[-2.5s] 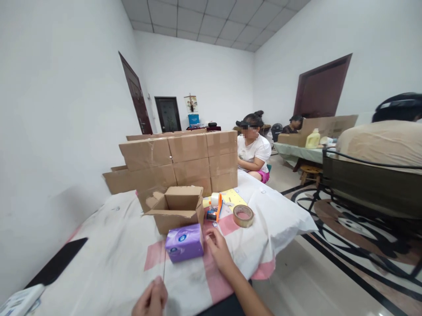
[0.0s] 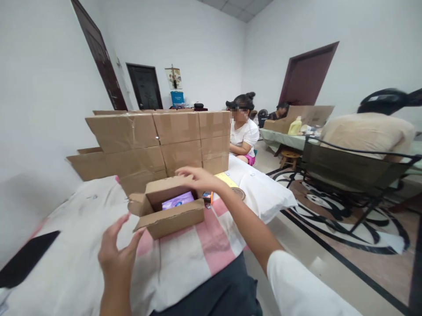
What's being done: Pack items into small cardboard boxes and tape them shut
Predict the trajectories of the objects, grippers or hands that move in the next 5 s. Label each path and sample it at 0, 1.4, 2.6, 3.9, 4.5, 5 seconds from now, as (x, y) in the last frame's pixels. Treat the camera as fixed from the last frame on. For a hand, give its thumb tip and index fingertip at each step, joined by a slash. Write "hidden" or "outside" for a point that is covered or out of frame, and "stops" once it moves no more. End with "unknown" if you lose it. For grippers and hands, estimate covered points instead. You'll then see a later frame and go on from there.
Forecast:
small cardboard box: (170, 211) (176, 207) stops
left hand: (144, 225)/(126, 213) (148, 206)/(134, 197) (150, 210)/(154, 201) (148, 211)/(142, 200) (148, 211)/(155, 204) (148, 211)/(157, 205)
right hand: (187, 185)/(181, 175) (201, 183)/(194, 180) (195, 183)/(193, 175) (194, 182)/(194, 181) stops

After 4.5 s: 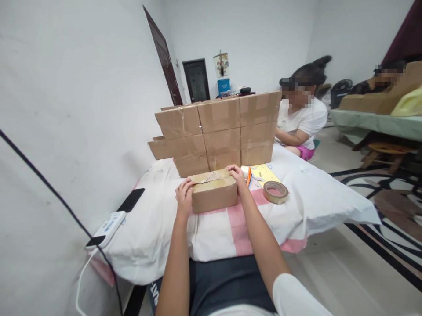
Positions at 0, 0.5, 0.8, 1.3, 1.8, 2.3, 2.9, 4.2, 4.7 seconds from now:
small cardboard box: (214, 190) (213, 192) (213, 192) (213, 191) (213, 191) (213, 191) (207, 189) (199, 190) (199, 190)
orange and blue tape dispenser: (247, 176) (247, 176) (247, 176) (244, 179) (243, 180) (241, 181) (237, 182) (233, 189) (234, 190)
left hand: (190, 189)/(195, 184) (190, 188)/(197, 185) (190, 188)/(197, 186) (202, 189)/(202, 187) (203, 191)/(204, 187) (204, 191)/(204, 185) (198, 192)/(201, 185) (236, 201)/(235, 195) (236, 200)/(236, 197)
right hand: (230, 174)/(230, 171) (228, 172)/(230, 170) (227, 172)/(229, 171) (250, 172)/(253, 170) (248, 174)/(253, 173) (243, 176)/(244, 176) (241, 172)/(244, 176) (232, 176)/(239, 177) (232, 177)/(239, 177)

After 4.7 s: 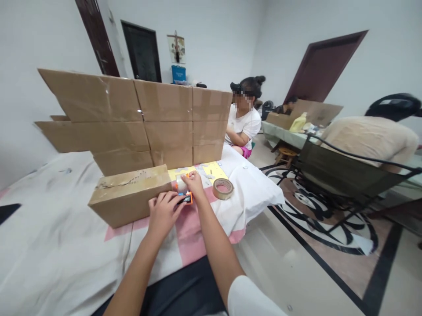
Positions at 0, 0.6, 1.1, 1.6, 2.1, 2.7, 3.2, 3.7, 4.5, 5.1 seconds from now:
left hand: (184, 202)/(184, 199) (180, 202)/(181, 202) (175, 199)/(176, 197) (184, 209)/(183, 201) (179, 204)/(179, 206) (183, 204)/(182, 210) (184, 213)/(183, 224) (183, 215)/(182, 224) (176, 214)/(177, 223) (172, 213)/(175, 222)
right hand: (181, 176)/(189, 176) (181, 175)/(187, 179) (180, 174)/(184, 184) (185, 173)/(187, 182) (189, 173)/(189, 181) stops

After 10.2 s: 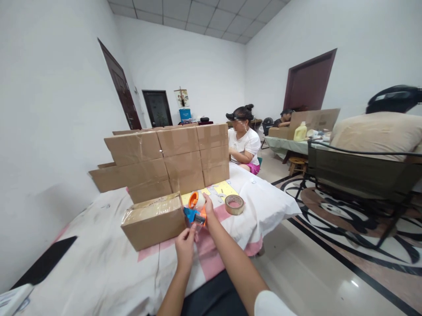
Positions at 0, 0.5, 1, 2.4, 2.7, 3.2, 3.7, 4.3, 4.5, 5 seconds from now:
left hand: (195, 225)/(195, 241) (197, 227)/(198, 241) (195, 227)/(192, 240) (189, 225)/(195, 227) (170, 226)/(174, 224) (146, 224)/(148, 221) (167, 217)/(163, 206) (168, 221)/(164, 209) (164, 222)/(159, 211) (159, 220)/(155, 209)

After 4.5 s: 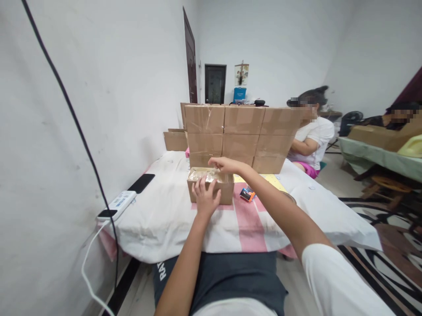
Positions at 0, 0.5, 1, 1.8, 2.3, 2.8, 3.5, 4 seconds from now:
small cardboard box: (211, 187) (211, 187) (211, 185) (213, 186) (216, 194) (226, 202) (241, 219) (366, 197)
left hand: (218, 190)/(216, 180) (215, 187)/(213, 177) (219, 185)/(216, 173) (219, 190)/(217, 176) (221, 200)/(222, 188) (234, 211)/(238, 199) (244, 217)/(250, 208) (222, 194)/(224, 197)
right hand: (222, 170)/(210, 168) (212, 169)/(205, 168) (212, 171)/(207, 170) (227, 190)/(229, 170) (230, 212)/(235, 185) (240, 223)/(249, 192) (262, 245)/(272, 206) (362, 213)/(412, 205)

